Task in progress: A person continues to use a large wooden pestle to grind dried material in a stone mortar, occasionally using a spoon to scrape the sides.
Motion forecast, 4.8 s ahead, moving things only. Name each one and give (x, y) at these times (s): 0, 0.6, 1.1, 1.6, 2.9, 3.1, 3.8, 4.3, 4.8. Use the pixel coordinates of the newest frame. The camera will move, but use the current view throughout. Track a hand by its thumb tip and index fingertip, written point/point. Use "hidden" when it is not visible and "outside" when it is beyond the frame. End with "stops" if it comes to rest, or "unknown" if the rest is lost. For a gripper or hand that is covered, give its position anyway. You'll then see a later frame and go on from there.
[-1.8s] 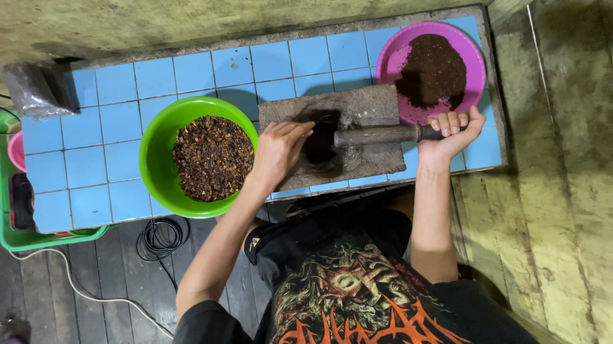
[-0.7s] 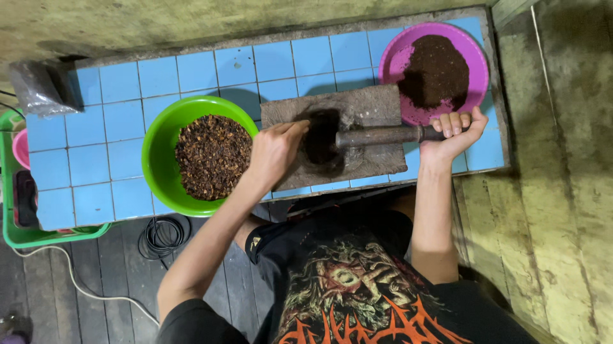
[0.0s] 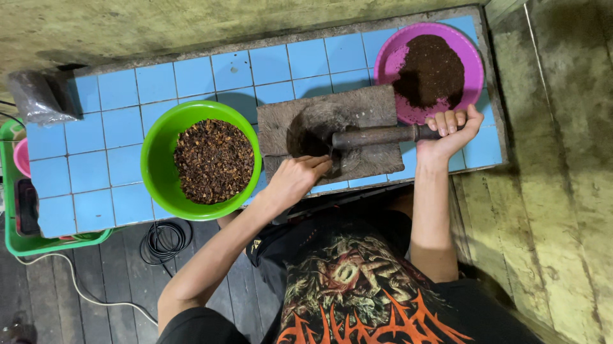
metal spoon: (326, 159) (311, 135) (308, 146) (303, 154) (298, 136) (298, 138) (305, 151) (289, 127) (299, 141)
left hand: (322, 168)/(330, 166) (302, 147)/(309, 144) (308, 145)/(309, 144) (305, 154)/(306, 153) (294, 138)/(296, 135) (294, 141)/(295, 138) (306, 150)/(308, 152) (285, 132)/(288, 127) (298, 142)/(302, 140)

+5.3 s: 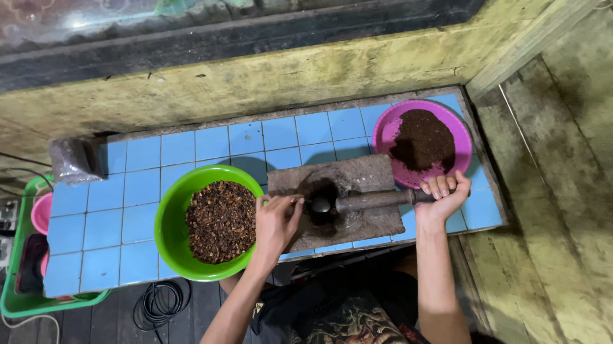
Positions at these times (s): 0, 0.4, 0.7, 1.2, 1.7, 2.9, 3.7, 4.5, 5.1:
large wooden pestle: (393, 198) (394, 199) (391, 201) (375, 194) (357, 194) (343, 203) (348, 201) (357, 196) (345, 197)
metal spoon: (301, 202) (304, 202) (290, 203) (287, 193) (289, 193) (287, 196) stops
left hand: (303, 202)/(304, 202) (288, 205)/(293, 204) (269, 215)/(274, 210) (268, 208)/(273, 205) (269, 205)/(273, 200) stops
right hand: (459, 171)/(453, 188) (460, 174)/(454, 191) (448, 175)/(440, 198) (427, 174)/(424, 191) (373, 169)/(377, 193) (347, 183)/(354, 205) (360, 179)/(363, 199) (384, 175)/(386, 195) (350, 178)/(354, 196)

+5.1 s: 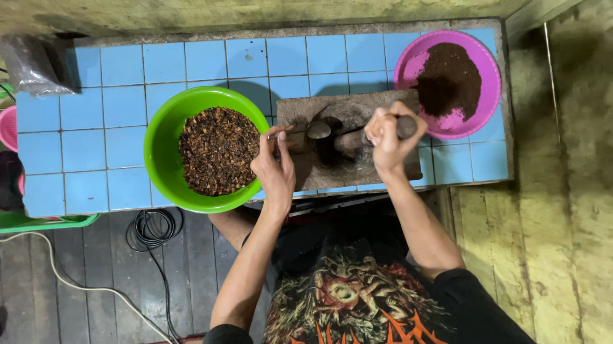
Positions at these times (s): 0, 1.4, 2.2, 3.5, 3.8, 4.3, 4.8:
large wooden pestle: (370, 136) (358, 139) (379, 137) (381, 135) (441, 141) (432, 146) (431, 146)
metal spoon: (300, 132) (301, 134) (300, 132) (299, 132) (300, 131) (285, 123) (300, 133)
left hand: (281, 134)/(285, 129) (280, 135)/(283, 130) (278, 135)/(280, 130) (278, 136)/(279, 134) (277, 133)/(279, 131) (256, 131)/(259, 127) (280, 132)/(279, 134)
right hand: (378, 113)/(380, 135) (355, 119)/(361, 140) (392, 118)/(398, 142) (423, 108)/(415, 111) (532, 127)/(514, 140) (508, 134)/(497, 148) (498, 136)/(491, 152)

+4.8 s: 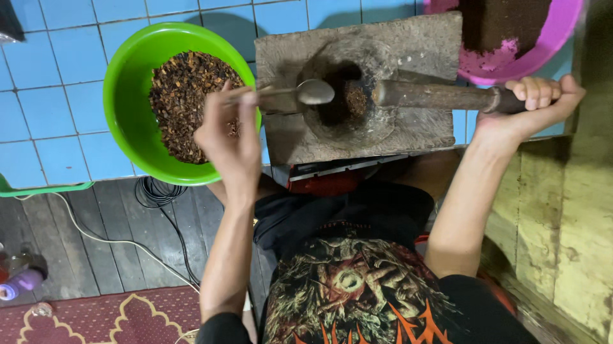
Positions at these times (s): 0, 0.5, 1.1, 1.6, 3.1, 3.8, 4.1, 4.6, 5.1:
metal spoon: (280, 94) (324, 81) (322, 115) (325, 97) (316, 125) (321, 129) (315, 128) (317, 131) (329, 136)
left hand: (249, 94)/(250, 95) (323, 78)/(316, 82) (314, 117)/(314, 123) (320, 99)/(315, 103) (291, 136)/(288, 148) (297, 141)/(295, 156) (289, 143)/(289, 159) (300, 138)/(299, 148) (317, 145)/(318, 151)
right hand: (567, 82)/(550, 106) (570, 84)/(552, 103) (576, 83)/(555, 104) (578, 82)/(557, 102) (569, 82)/(552, 105) (574, 81)/(555, 101) (574, 81)/(555, 101) (578, 80)/(557, 99) (553, 70)/(543, 91)

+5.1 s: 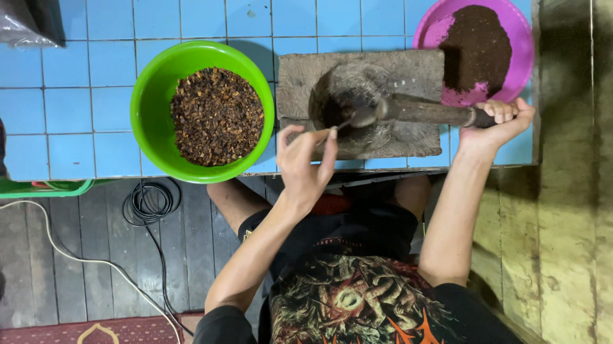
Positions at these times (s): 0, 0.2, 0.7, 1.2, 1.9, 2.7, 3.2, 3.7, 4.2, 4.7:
metal spoon: (343, 126) (339, 120) (352, 117) (352, 131) (346, 131) (348, 132) (351, 149) (347, 140) (327, 113) (327, 79)
left hand: (332, 133)/(333, 140) (321, 133)/(320, 143) (338, 149)/(336, 148) (340, 168)/(339, 163) (330, 169)/(329, 163) (329, 170)/(331, 163) (334, 177)/(334, 173) (326, 173)/(329, 166) (299, 138)/(303, 145) (300, 78)/(296, 94)
right hand: (519, 101)/(513, 118) (519, 101)/(514, 117) (521, 101)/(513, 119) (523, 103)/(514, 119) (524, 102)/(515, 119) (524, 101)/(514, 117) (522, 101)/(513, 120) (526, 100)/(516, 117) (526, 101)/(515, 118) (549, 103)/(532, 118)

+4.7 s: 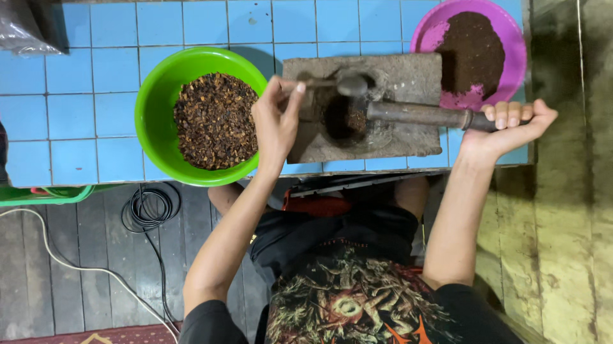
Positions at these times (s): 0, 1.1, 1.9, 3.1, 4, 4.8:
large wooden pestle: (444, 117) (381, 102) (385, 97) (378, 103) stops
metal spoon: (328, 85) (316, 72) (319, 75) stops
left hand: (302, 84)/(298, 99) (288, 77)/(289, 82) stops
right hand: (538, 106)/(524, 120) (397, 68)/(401, 96) (398, 59)/(399, 88) (380, 70)/(386, 99) (386, 72)/(390, 98) (386, 81)/(388, 106)

